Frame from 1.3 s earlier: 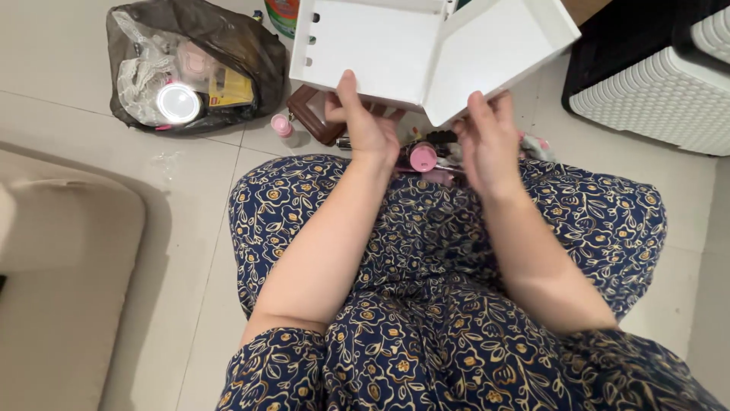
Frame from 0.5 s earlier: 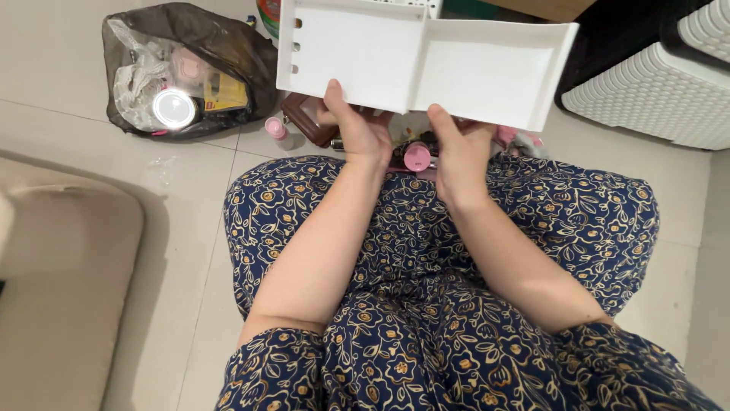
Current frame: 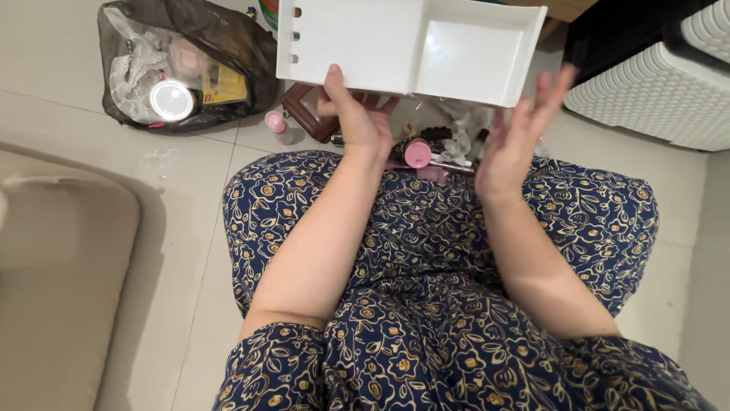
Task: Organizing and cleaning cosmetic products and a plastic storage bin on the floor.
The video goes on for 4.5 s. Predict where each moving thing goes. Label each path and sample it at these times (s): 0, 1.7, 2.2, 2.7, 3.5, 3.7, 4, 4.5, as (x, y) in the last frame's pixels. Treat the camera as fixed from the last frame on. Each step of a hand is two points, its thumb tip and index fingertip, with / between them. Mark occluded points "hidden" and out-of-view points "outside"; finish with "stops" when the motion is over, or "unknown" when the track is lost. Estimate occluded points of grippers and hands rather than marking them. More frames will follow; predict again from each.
white plastic cosmetic organizer: (354, 40) (423, 39) (441, 65) (447, 72) (459, 90) (461, 93) (457, 85) (362, 64)
white plastic drawer: (477, 51) (386, 132) (390, 144) (393, 150) (409, 158) (410, 159) (410, 157) (360, 97)
yellowish bottle with dark green cap: hidden hidden hidden (664, 3) (577, 22) (541, 10) hidden hidden
left hand: (333, 71)/(332, 68) (328, 50)/(347, 47) (353, 57)/(354, 47) (361, 60)/(360, 52) (383, 69)/(375, 56) (386, 72)/(379, 61) (379, 73)/(377, 64) (264, 36)/(303, 29)

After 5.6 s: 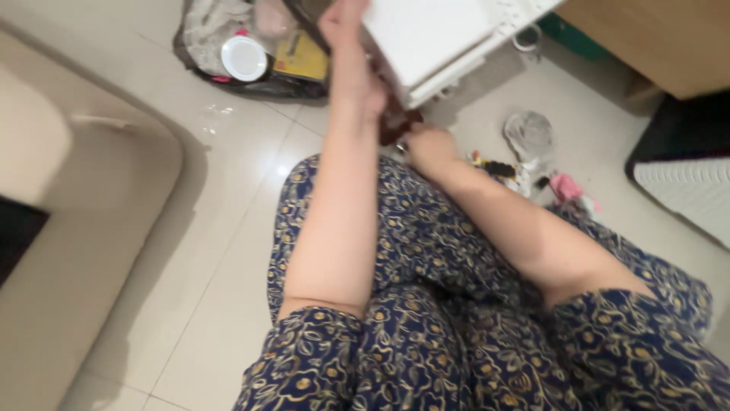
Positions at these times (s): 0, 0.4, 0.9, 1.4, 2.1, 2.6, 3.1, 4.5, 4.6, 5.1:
white plastic cosmetic organizer: (451, 34) (426, 12) outside outside (489, 13) (538, 45) (503, 36) (488, 31) (498, 36) (501, 69)
white plastic drawer: (456, 71) (438, 48) (438, 16) (461, 14) (466, 81) (490, 106) (479, 78) (460, 81) (465, 92) (460, 105)
yellowish bottle with dark green cap: hidden hidden hidden hidden outside outside hidden hidden hidden (525, 18)
small white bottle with silver cap: (404, 146) (402, 110) (272, 29) (297, 77) stops
slim clear bottle with black cap: (472, 54) (472, 54) (472, 54) (522, 74) (606, 107) hidden hidden hidden hidden (536, 34)
frosted spray bottle with pink cap: hidden hidden hidden hidden hidden hidden hidden (517, 131) (570, 131) (684, 122)
white pump bottle with floral print: (459, 76) (459, 76) (459, 76) (459, 76) hidden hidden hidden (527, 142) (583, 136) (700, 130)
left hand: (356, 0)/(350, 1) outside outside outside (385, 10)/(377, 11) (434, 17)/(434, 18) outside/(412, 1) outside (405, 11)/(398, 9) (432, 42)/(436, 53)
right hand: (409, 154)/(411, 141) (404, 92)/(409, 62) (285, 79)/(269, 66) (451, 76)/(452, 47) (631, 76)/(661, 50) unknown

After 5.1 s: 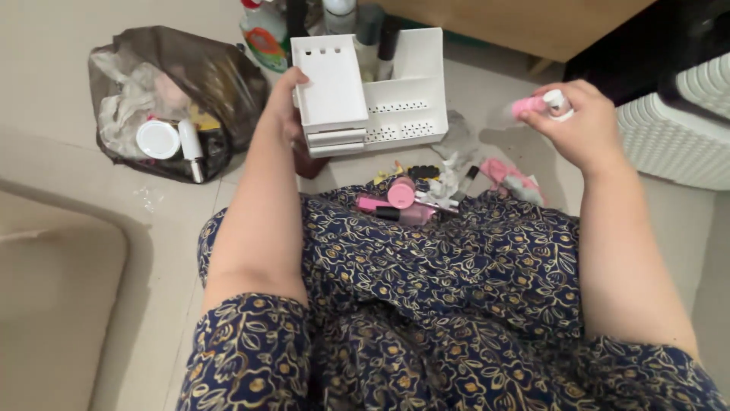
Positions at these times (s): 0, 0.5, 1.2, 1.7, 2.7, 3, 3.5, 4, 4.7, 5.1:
yellowish bottle with dark green cap: (367, 43) (354, 50) (354, 39) stops
slim clear bottle with black cap: (387, 53) (375, 51) (374, 44) stops
frosted spray bottle with pink cap: (522, 111) (503, 109) (416, 134) (410, 135) (410, 123) (422, 131) (386, 119) (435, 154) (369, 108) (400, 121)
white pump bottle with floral print: (557, 105) (557, 102) (440, 124) (436, 126) (436, 116) (447, 131) (410, 93) (458, 173) (392, 79) (431, 107)
crumpled grayish wet wipe: (459, 137) (459, 137) (466, 147) (471, 155) (449, 189) (454, 81) (462, 149) (450, 100) (444, 126) (451, 111)
left hand: (305, 78)/(321, 83) (299, 81)/(297, 84) (433, 119)/(438, 114) (428, 122)/(433, 113) (433, 110)/(434, 102) (434, 113)/(438, 102) (395, 95)/(415, 89) (468, 157)/(464, 142) (379, 77)/(385, 64) (424, 106)/(423, 84)
right hand: (523, 114)/(542, 97) (517, 108)/(528, 92) (454, 86)/(440, 73) (474, 146)/(475, 140) (459, 141)/(452, 141) (478, 105)/(469, 68) (505, 137)/(469, 149) (476, 101)/(468, 92) (446, 129)/(441, 122) (433, 123)/(443, 90)

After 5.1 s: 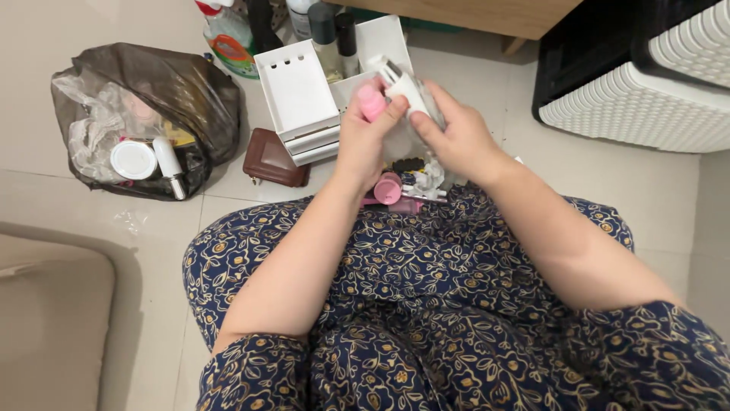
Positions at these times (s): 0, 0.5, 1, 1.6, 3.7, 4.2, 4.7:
frosted spray bottle with pink cap: (381, 118) (384, 125) (335, 102) (374, 117) (356, 43) stops
white pump bottle with floral print: (411, 100) (412, 116) (354, 79) (398, 93) (370, 27) stops
crumpled grayish wet wipe: (431, 103) (436, 60) (406, 125) (433, 133) (458, 145) stops
left hand: (403, 100)/(401, 77) (397, 97)/(399, 88) (326, 66)/(332, 54) (415, 105)/(395, 74) (306, 44)/(260, 17) (324, 54)/(282, 21) (400, 76)/(400, 45)
right hand: (414, 116)/(421, 83) (447, 88)/(442, 87) (427, 139)/(418, 129) (430, 112)/(427, 119) unknown

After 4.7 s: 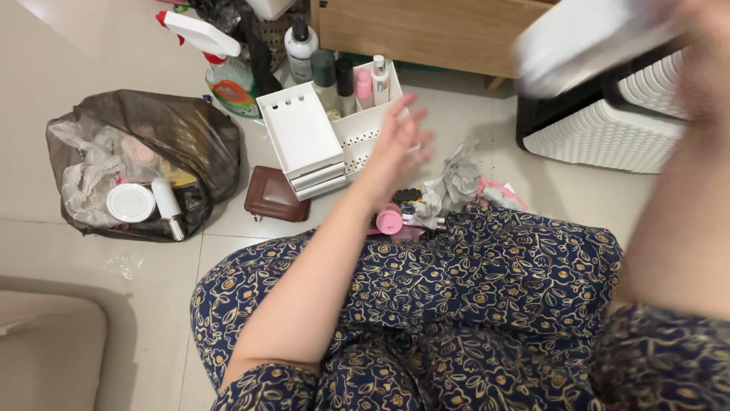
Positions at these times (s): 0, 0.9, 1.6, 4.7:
clear bottle with purple cap: (593, 43) (434, 122) (375, 111) (290, 97)
left hand: (408, 122)/(405, 94) (388, 118)/(412, 129) (266, 78)/(259, 72) (256, 83)/(221, 77)
right hand: (648, 57)/outside (452, 111)/(469, 71) (376, 110)/(385, 75) (380, 55)/(382, 48)

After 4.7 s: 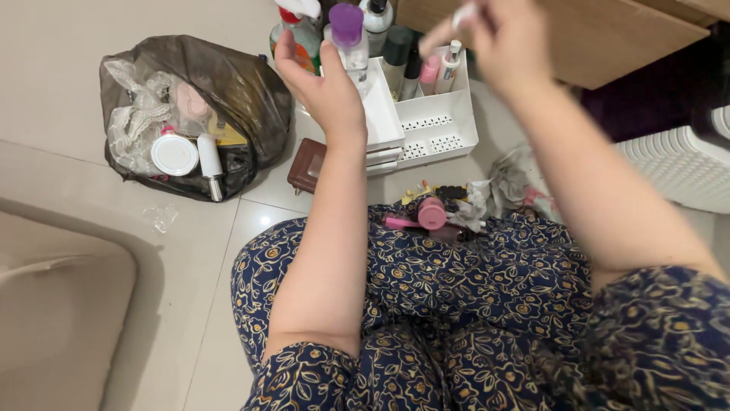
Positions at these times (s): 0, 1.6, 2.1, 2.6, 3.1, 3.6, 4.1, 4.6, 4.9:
crumpled grayish wet wipe: (511, 177) (511, 177) (511, 177) (547, 131) (506, 140) (548, 158) (501, 165) (502, 175) (506, 165)
small cosmetic tube with white cap: (447, 31) (419, 92) stops
large white cream jar: hidden hidden (484, 134) (469, 151) (451, 157) (455, 149) (442, 144) (446, 149) (479, 177)
left hand: (325, 44)/(286, 30) (394, 34)/outside (438, 108)/(485, 112) (429, 121)/(474, 127) (433, 123)/(466, 126) (422, 119)/(464, 123) (403, 122)/(435, 106) (420, 128)/(437, 107) (483, 174)/(479, 133)

